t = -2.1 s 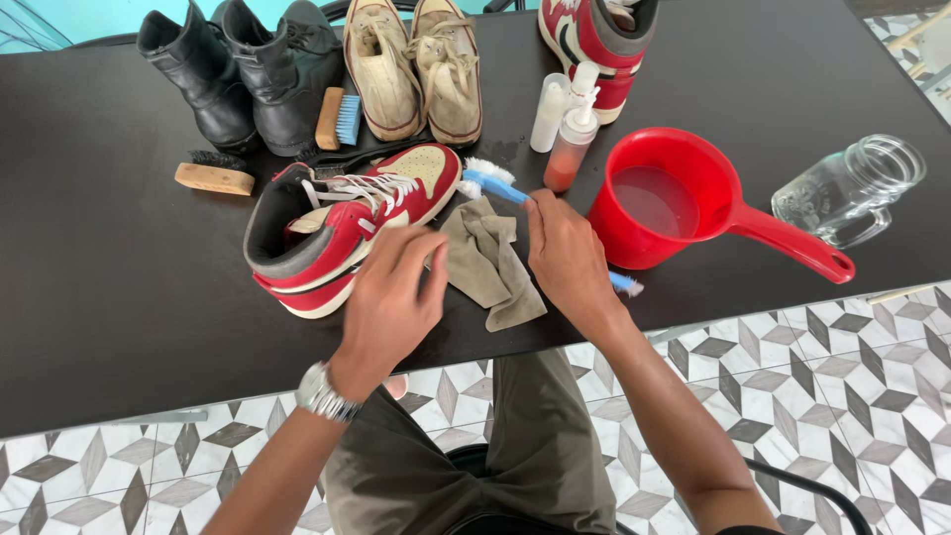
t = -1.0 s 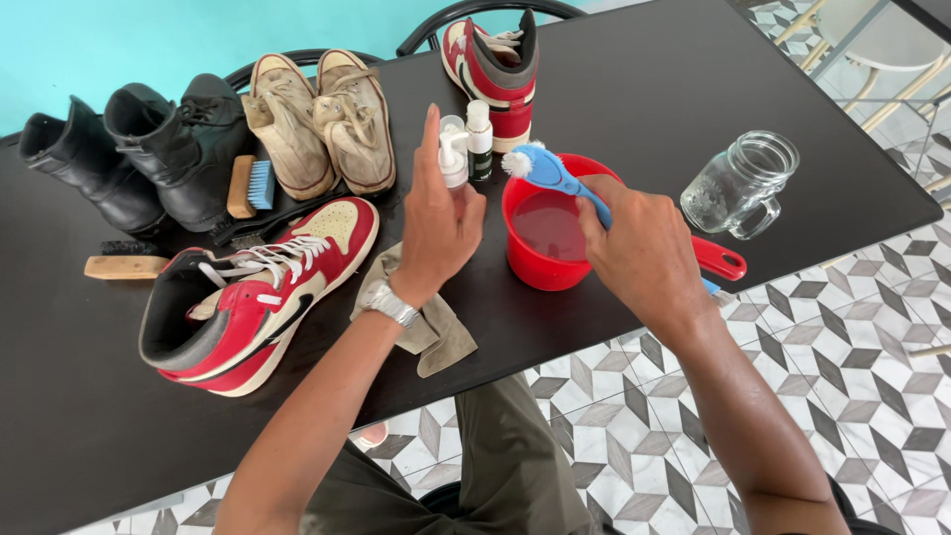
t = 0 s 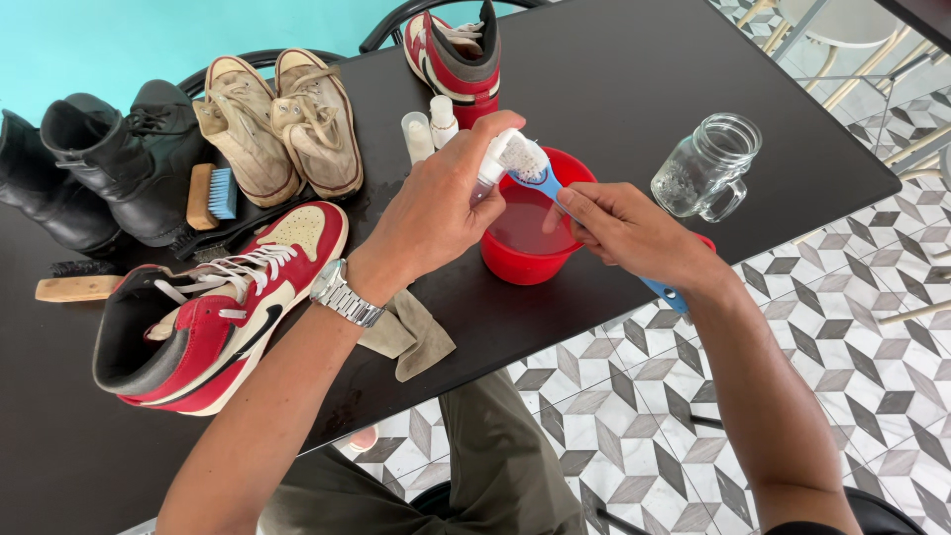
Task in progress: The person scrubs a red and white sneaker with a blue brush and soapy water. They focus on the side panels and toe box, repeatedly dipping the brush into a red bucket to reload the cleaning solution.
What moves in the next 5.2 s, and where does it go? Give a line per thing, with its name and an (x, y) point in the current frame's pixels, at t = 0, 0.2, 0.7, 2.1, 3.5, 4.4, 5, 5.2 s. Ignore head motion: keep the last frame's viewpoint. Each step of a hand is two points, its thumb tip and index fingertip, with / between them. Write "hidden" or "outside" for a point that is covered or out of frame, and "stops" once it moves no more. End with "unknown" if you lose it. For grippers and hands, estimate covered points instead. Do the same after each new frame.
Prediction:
red and white high-top sneaker: (220, 312) (220, 312) (220, 312) (220, 312) (220, 312) (224, 304) (171, 283) (172, 280)
blue long-handled scrub brush: (562, 195) (565, 196) (561, 200) (563, 212) (548, 214) (355, 292) (303, 240) (316, 263)
foam pump bottle with orange liquid: (487, 169) (485, 169) (478, 167) (431, 185) stops
left hand: (490, 191)/(521, 127) (485, 194)/(514, 134) (480, 191)/(495, 137) (510, 196)/(506, 197) (416, 228)/(425, 218) (226, 341)/(127, 333) (103, 313)/(88, 331) (127, 300)/(107, 324)
right hand: (561, 188)/(553, 240) (566, 187)/(558, 241) (560, 192)/(554, 246) (571, 220)/(584, 226) (539, 218)/(546, 244) (363, 294)/(355, 312) (292, 240)/(284, 248) (307, 267)/(309, 266)

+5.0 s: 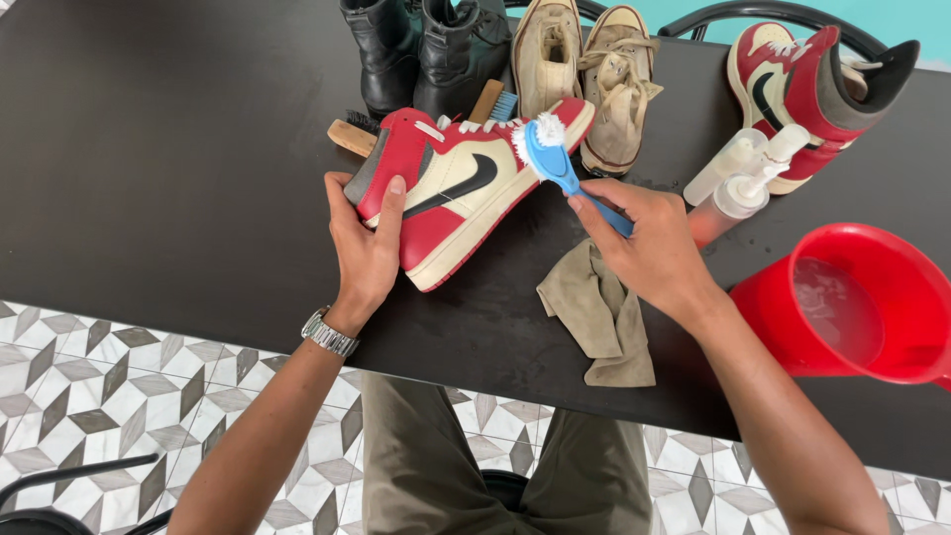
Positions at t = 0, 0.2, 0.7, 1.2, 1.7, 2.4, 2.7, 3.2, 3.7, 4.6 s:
red and white high-top sneaker: (458, 181) (462, 180) (470, 177) (470, 178) (470, 179) (472, 179) (471, 178) (474, 178) stops
blue long-handled scrub brush: (591, 204) (579, 229) (543, 241) (554, 248) (543, 265) (539, 268) (531, 260) (518, 264) (516, 244) (511, 229)
left hand: (402, 180)/(374, 186) (423, 179)/(392, 189) (394, 190)/(387, 190) (405, 190)/(388, 189) (407, 189)/(389, 190) (411, 192)/(394, 192) (410, 191)/(393, 192) (409, 192)/(393, 191) (378, 199)/(393, 195) (367, 198)/(393, 195)
right hand: (583, 199)/(568, 202) (568, 228)/(570, 228) (531, 251)/(529, 247) (542, 262)/(539, 253) (533, 276)/(528, 267) (541, 260)/(539, 252) (529, 257)/(526, 249) (517, 259)/(520, 247) (518, 242)/(523, 232) (508, 254)/(510, 243)

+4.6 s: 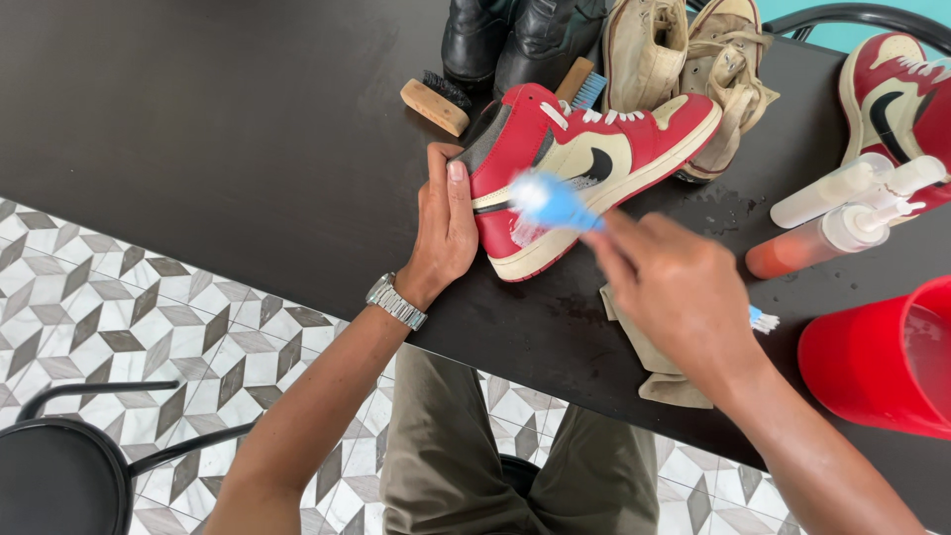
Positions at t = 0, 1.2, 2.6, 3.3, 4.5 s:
blue long-handled scrub brush: (599, 224) (602, 237) (621, 229) (630, 217) (657, 210)
left hand: (450, 169)/(472, 168) (458, 176)/(475, 172) (488, 184)/(481, 174) stops
right hand: (590, 251)/(594, 239) (599, 242)/(601, 233) (607, 240)/(604, 229) (630, 219)/(640, 207) (645, 218)/(652, 206)

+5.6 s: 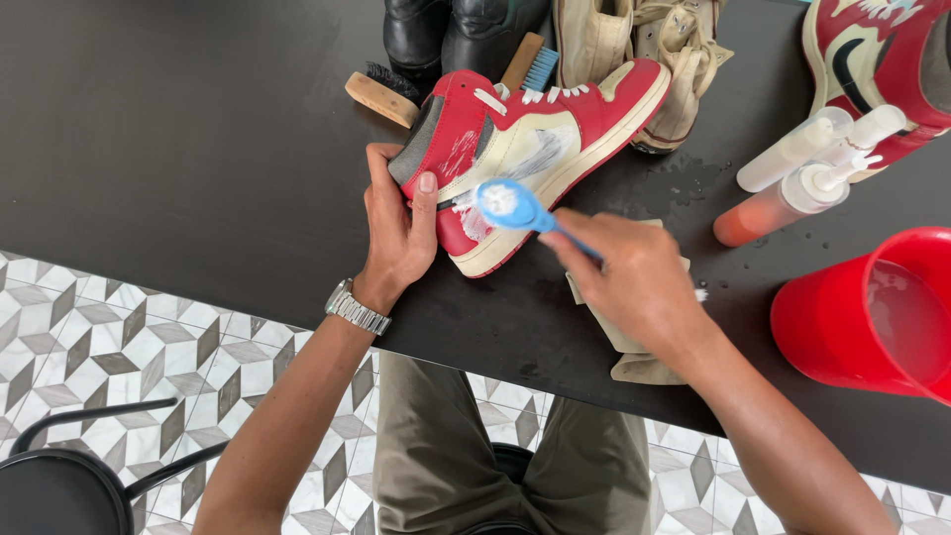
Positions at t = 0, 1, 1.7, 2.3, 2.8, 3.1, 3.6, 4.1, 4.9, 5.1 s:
blue long-handled scrub brush: (562, 233) (586, 212) (643, 180) (645, 194) (609, 227) (626, 220) (615, 221) (661, 200) stops
left hand: (421, 177)/(417, 168) (431, 101)/(437, 111) (424, 121)/(426, 101) (427, 126)/(436, 108) (425, 113)/(428, 94) (426, 105)/(433, 92) (434, 114)/(412, 149) (444, 116)/(426, 145) (436, 126)/(421, 159) (432, 124)/(417, 159)
right hand: (554, 235)/(548, 223) (564, 228)/(567, 214) (620, 188)/(616, 184) (635, 196)/(642, 183) (590, 242)/(590, 234) (601, 235)/(603, 225) (615, 210)/(613, 199) (655, 203)/(664, 194) (651, 200)/(656, 191) (634, 207)/(633, 194)

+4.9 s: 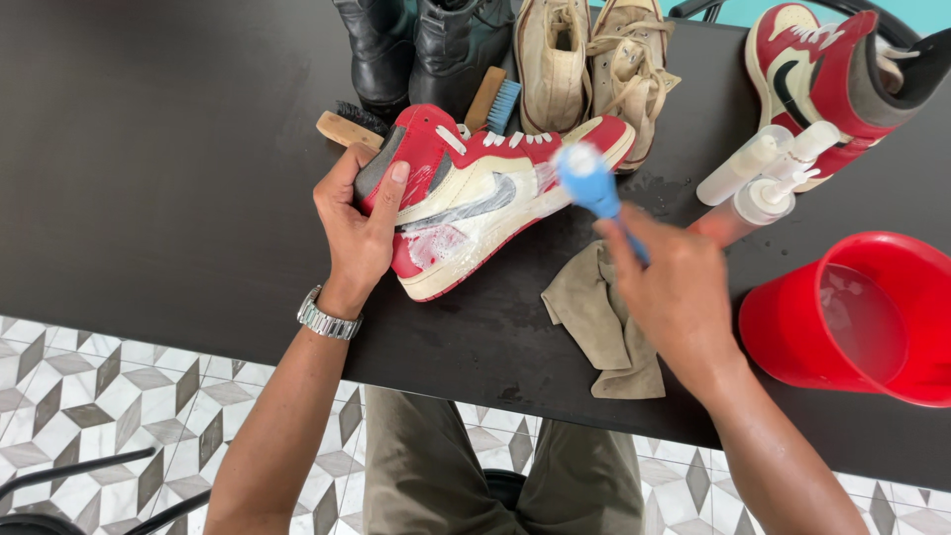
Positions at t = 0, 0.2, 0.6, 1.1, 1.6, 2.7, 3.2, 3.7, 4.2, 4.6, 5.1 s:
blue long-handled scrub brush: (615, 223) (619, 220) (619, 221) (640, 216) (628, 228) (602, 238) (637, 229) (637, 229) (651, 235) (616, 252) (637, 231)
left hand: (404, 162)/(391, 194) (400, 161)/(387, 194) (410, 163)/(395, 196) (401, 165)/(388, 198) (403, 164)/(390, 198) (401, 158)/(386, 198) (400, 143)/(371, 182) (396, 129)/(370, 146) (398, 148)/(369, 139) (406, 147)/(368, 151) (410, 153)/(373, 138)
right hand: (615, 221)/(620, 212) (599, 229)/(599, 216) (616, 216)/(620, 208) (615, 228)/(618, 218) (609, 245)/(612, 235) (586, 248)/(583, 236) (627, 233)/(624, 226) (630, 229)/(622, 227) (648, 241)/(653, 229) (617, 251)/(609, 243) (636, 231)/(639, 233)

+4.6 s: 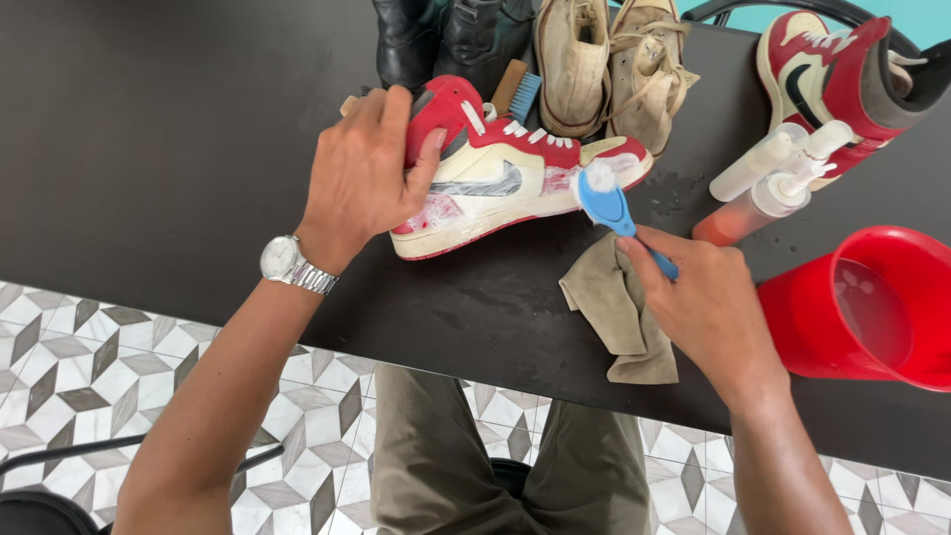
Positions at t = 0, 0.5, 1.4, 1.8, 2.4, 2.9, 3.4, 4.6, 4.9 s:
blue long-handled scrub brush: (636, 239) (656, 220) (659, 213) (620, 239) (628, 236) (655, 216) (667, 206) stops
right hand: (637, 237)/(628, 231) (656, 219)/(657, 222) (656, 215)/(667, 217) (622, 240)/(619, 225) (627, 240)/(624, 224) (657, 214)/(667, 210) (639, 223)/(649, 209) (645, 221)/(650, 208) (649, 214)/(657, 203)

